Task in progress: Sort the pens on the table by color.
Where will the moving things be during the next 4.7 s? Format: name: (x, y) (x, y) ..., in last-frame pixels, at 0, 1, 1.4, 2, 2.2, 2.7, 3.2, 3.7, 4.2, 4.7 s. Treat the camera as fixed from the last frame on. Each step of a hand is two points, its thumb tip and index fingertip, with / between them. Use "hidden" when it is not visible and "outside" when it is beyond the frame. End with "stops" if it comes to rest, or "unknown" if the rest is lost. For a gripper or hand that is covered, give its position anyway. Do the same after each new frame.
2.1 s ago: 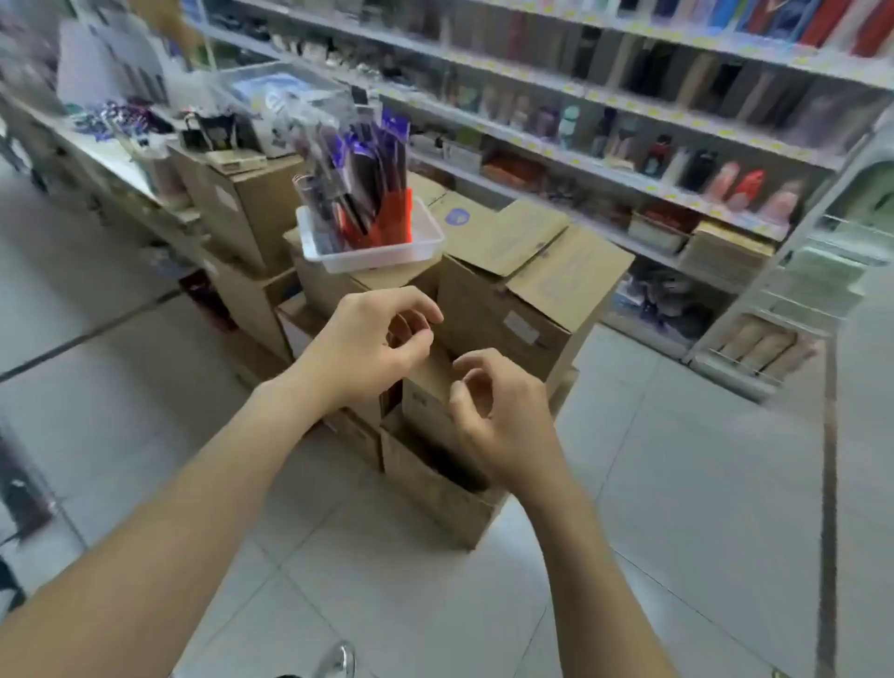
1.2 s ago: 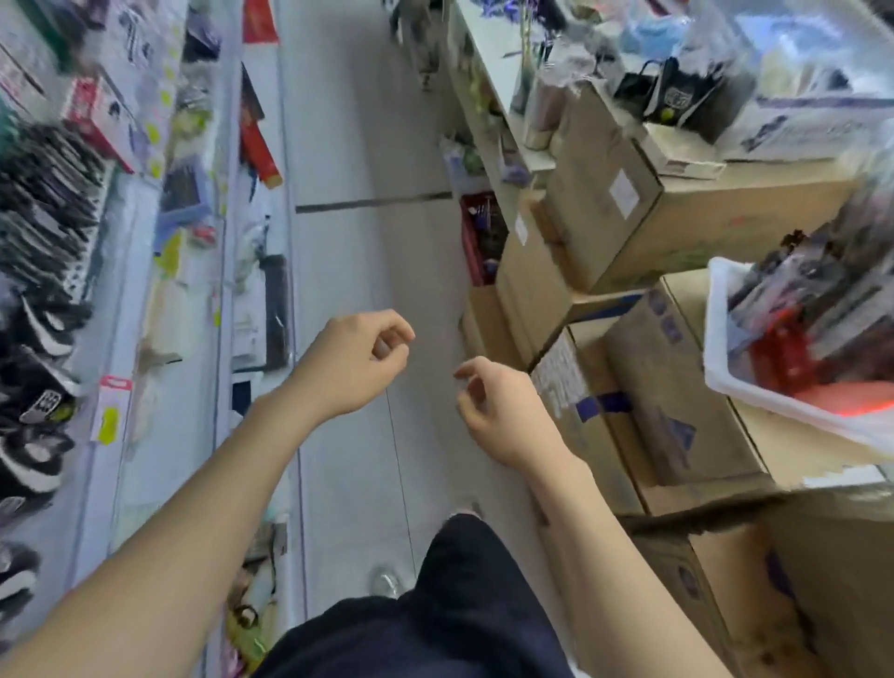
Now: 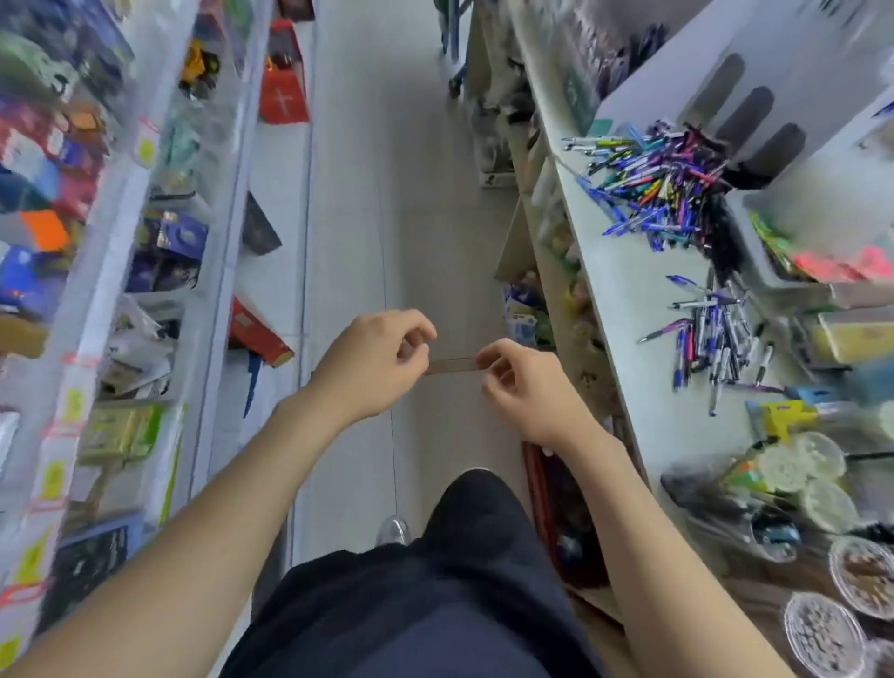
light blue pen: hidden hidden (601, 189) (601, 189) (601, 189) (601, 189) (600, 215) (610, 234) (628, 258) (646, 283)
left hand: (419, 350)/(433, 343) (517, 5)/(526, 6) (568, 48)/(572, 56) (597, 142)/(602, 146) (583, 157)/(588, 157) (581, 163)/(582, 163) (589, 204)/(591, 206) (610, 217)/(634, 230) (643, 215)/(655, 218) (655, 253)/(669, 263)
right hand: (488, 375)/(480, 364) (536, 36)/(530, 39) (577, 60)/(572, 64) (622, 203)/(617, 211) (619, 224)/(624, 231) (608, 217)/(611, 222) (595, 216)/(606, 232) (625, 227)/(652, 251) (646, 273)/(656, 278) (664, 290)/(675, 291)

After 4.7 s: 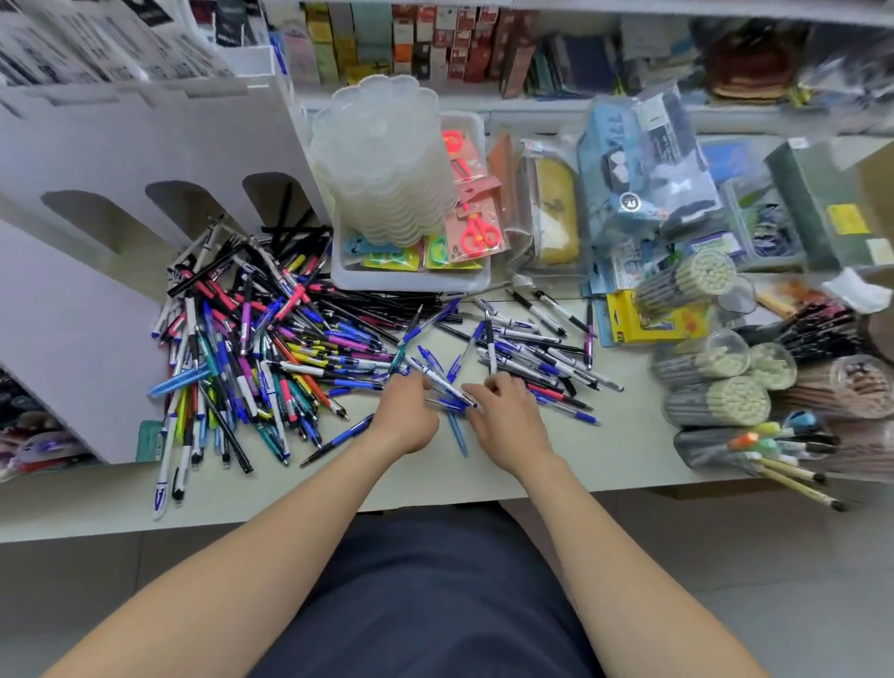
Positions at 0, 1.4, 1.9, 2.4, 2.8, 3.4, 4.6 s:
bunch of blue and white pens: (528, 358) (502, 363) (492, 362) (486, 381) (489, 378) (487, 377) (481, 392)
bunch of black pens: (384, 308) (384, 308) (384, 308) (384, 308) (384, 308) (384, 308) (401, 299)
light blue pen: (455, 426) (439, 433) (470, 422) (477, 423) (468, 432) (454, 444) (454, 444)
left hand: (422, 414)/(427, 386) (451, 396)/(411, 373) (460, 401)/(441, 379) (478, 417)/(459, 381) (461, 402)/(440, 366) (450, 353)/(439, 310) (429, 372)/(429, 331)
right hand: (473, 409)/(468, 389) (517, 395)/(548, 337) (508, 412)/(535, 387) (524, 434)/(523, 403) (544, 386)/(537, 371) (513, 339)/(513, 295) (490, 334)/(484, 292)

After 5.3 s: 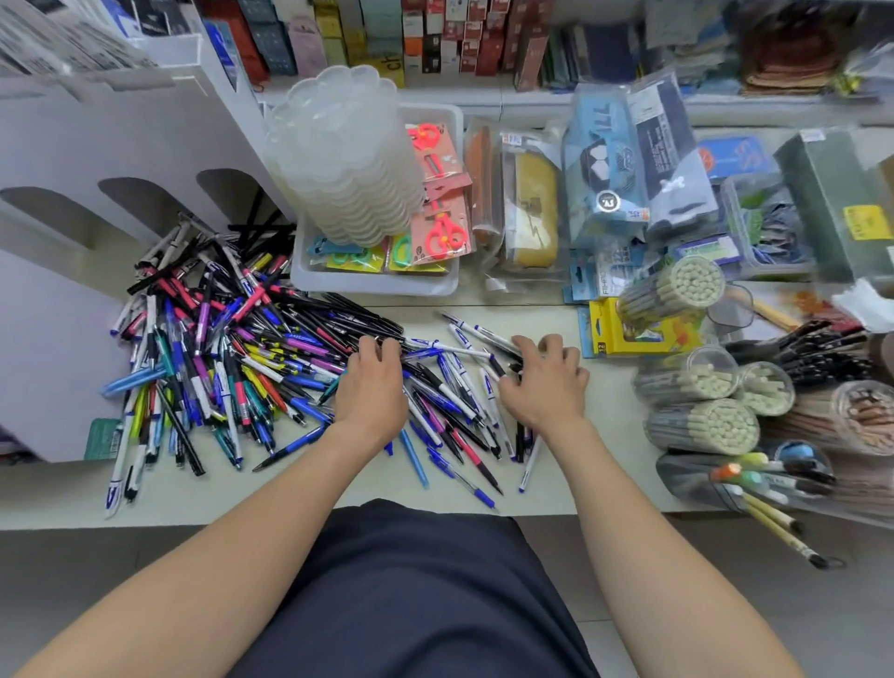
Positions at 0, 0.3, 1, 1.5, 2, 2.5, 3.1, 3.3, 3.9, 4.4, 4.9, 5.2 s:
bunch of black pens: (342, 319) (379, 325) stops
blue grip pen: (464, 481) (464, 481) (464, 481) (459, 497) (458, 497) (458, 497) (458, 497) (458, 497) (453, 483) (459, 452) (550, 388) (510, 383)
red and black pen: (472, 459) (472, 459) (472, 459) (472, 459) (472, 459) (472, 459) (472, 459) (472, 459) (466, 469) (502, 436) (543, 398) (511, 391)
white pen with blue trim: hidden (516, 346) (516, 346) (516, 346) (489, 325) (485, 325) (494, 336) stops
pair of black and white pens: hidden (536, 375) (536, 375) (536, 375) (519, 365) (518, 386) (516, 413) (521, 404) (502, 414) (502, 414) (502, 414) hidden
left hand: (387, 390)/(388, 360) (403, 407)/(386, 414) (412, 429)/(367, 399) (438, 405)/(438, 379) (422, 420)/(414, 381) (424, 417)/(420, 383) (440, 443)/(418, 403) (456, 459)/(412, 428) (448, 440)/(422, 448) (427, 435)/(421, 439) (416, 419)/(404, 375) (423, 408)/(413, 382)
right hand: (510, 379)/(518, 345) (528, 426)/(571, 408) (496, 420)/(510, 381) (465, 403)/(485, 383) (528, 375)/(527, 343) (505, 369)/(497, 332) (520, 436)/(532, 396) (520, 427)/(533, 417) (443, 514)/(483, 508) (464, 510)/(480, 498) (540, 436)/(549, 448) (524, 410)/(538, 394)

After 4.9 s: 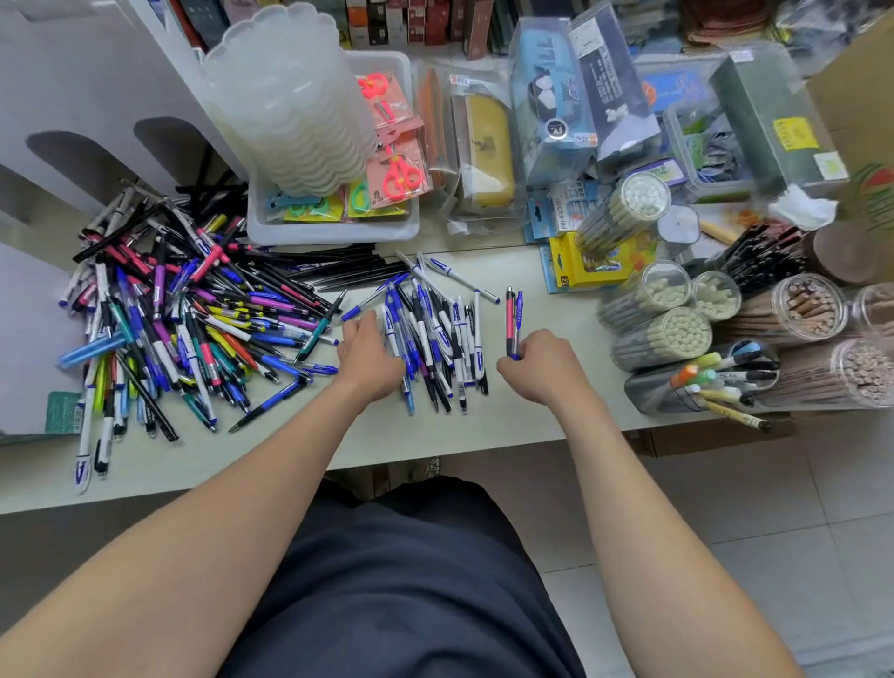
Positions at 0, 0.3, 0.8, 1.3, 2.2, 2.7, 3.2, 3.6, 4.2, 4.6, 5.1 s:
bunch of blue and white pens: (433, 338) (434, 337) (441, 337) (438, 339) (438, 339) (441, 344) (461, 330) (457, 330) (476, 328) stops
bunch of black pens: (342, 267) (342, 267) (342, 267) (342, 267) (342, 267) (342, 267) (342, 267) (342, 267) (330, 266) (329, 272) (323, 282)
light blue pen: (407, 389) (407, 389) (407, 389) (407, 389) (407, 389) (407, 389) (435, 390) (432, 382) stops
blue grip pen: (518, 319) (480, 323) (487, 328) (489, 351) hidden hidden hidden hidden hidden hidden hidden
red and black pen: (510, 322) (479, 319) stops
white pen with blue trim: (462, 280) (462, 280) (462, 280) (468, 248) (428, 261) (467, 211) hidden hidden hidden hidden hidden
left hand: (391, 364)/(375, 324) (396, 353)/(384, 331) (406, 343)/(388, 316) (438, 266)/(415, 278) (390, 350)/(373, 360) (399, 350)/(390, 325) (428, 344)/(433, 323) (403, 334)/(412, 327) (320, 359)/(278, 273) (314, 357)/(281, 272) (299, 357)/(280, 278)
right hand: (512, 364)/(521, 375) (496, 345)/(508, 331) (499, 301)/(497, 286) (495, 269)/(496, 276) (429, 257)/(445, 276) (467, 216)/(471, 220) (449, 343)/(500, 311) (464, 330)/(510, 304) (365, 307)/(334, 244) (353, 322)/(331, 246) (346, 329)/(343, 272)

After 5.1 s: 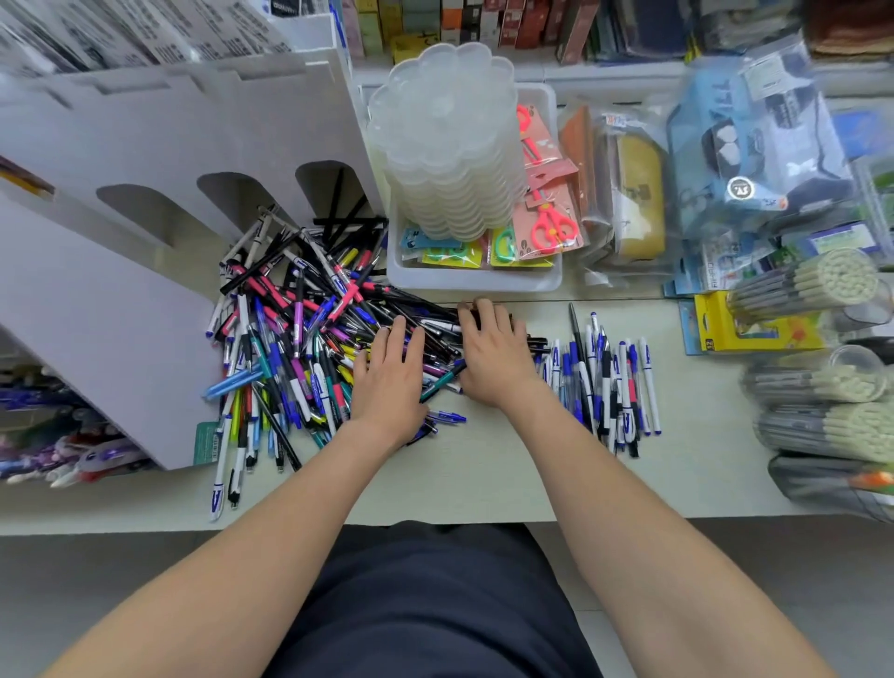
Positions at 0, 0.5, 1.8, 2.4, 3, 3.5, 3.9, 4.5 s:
bunch of black pens: (461, 333) (461, 339) (516, 387) (520, 383) (514, 367) (507, 375) stops
bunch of yellow, blue and purple pens: hidden hidden hidden hidden (397, 326) (376, 354) (365, 349) (359, 362)
left hand: (426, 404)/(414, 323) (390, 400)/(404, 348) (481, 393)/(477, 351) (509, 391)/(495, 344) (427, 395)/(429, 375) (353, 373)/(346, 335) (330, 370)/(332, 310) (311, 394)/(324, 336)
right hand: (470, 376)/(470, 316) (475, 385)/(487, 333) (537, 376)/(527, 338) (532, 413)/(529, 366) (502, 467)/(489, 379) (395, 359)/(412, 307) (345, 386)/(405, 307) (362, 388)/(392, 342)

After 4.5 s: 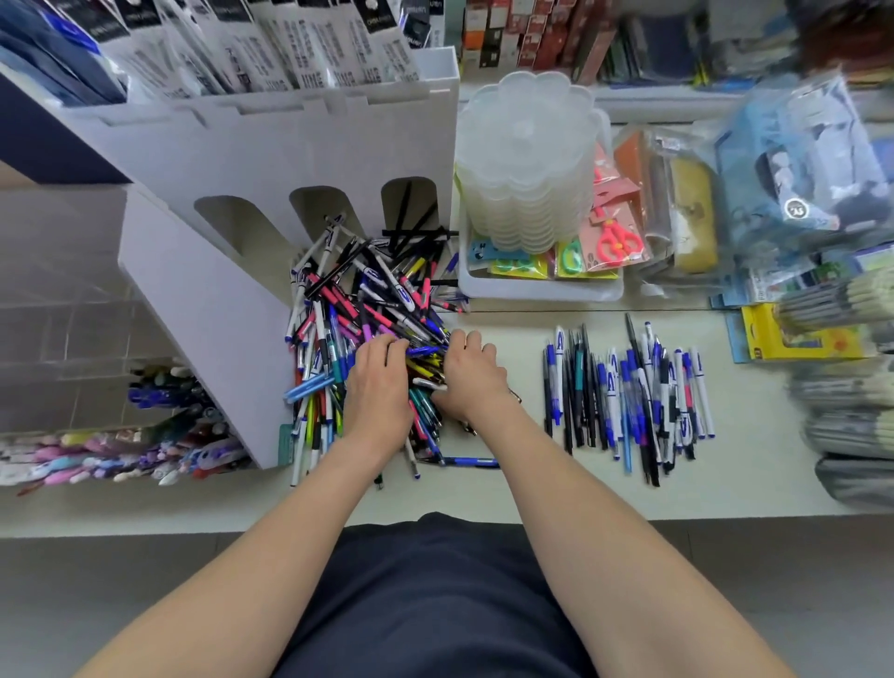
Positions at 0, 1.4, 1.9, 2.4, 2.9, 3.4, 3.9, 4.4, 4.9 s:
bunch of blue and white pens: (657, 398) (657, 398) (657, 398) (670, 379) (673, 380) (673, 413) (720, 405) (720, 405) (682, 393)
bunch of black pens: (573, 386) (585, 413) (600, 403) (580, 393) (586, 394) (576, 379) (579, 380) (582, 388) (594, 388)
bunch of yellow, blue and purple pens: (430, 366) (627, 402) (647, 375) (611, 384) (610, 384) (605, 385) (605, 385) (605, 385) (622, 386)
left hand: (389, 396)/(401, 341) (587, 367)/(610, 351) (584, 381)/(616, 369) (596, 381)/(584, 363) (604, 363)/(589, 379) (595, 434)/(576, 444) (574, 403)/(544, 383) (581, 395)/(546, 359) (572, 391)/(562, 370)
right hand: (431, 391)/(458, 347) (625, 424)/(643, 418) (638, 397)/(662, 401) (619, 407)/(649, 413) (650, 408)/(646, 399) (661, 359)/(659, 341) (599, 479)/(622, 483) (681, 468)/(691, 480) (679, 398)/(682, 388)

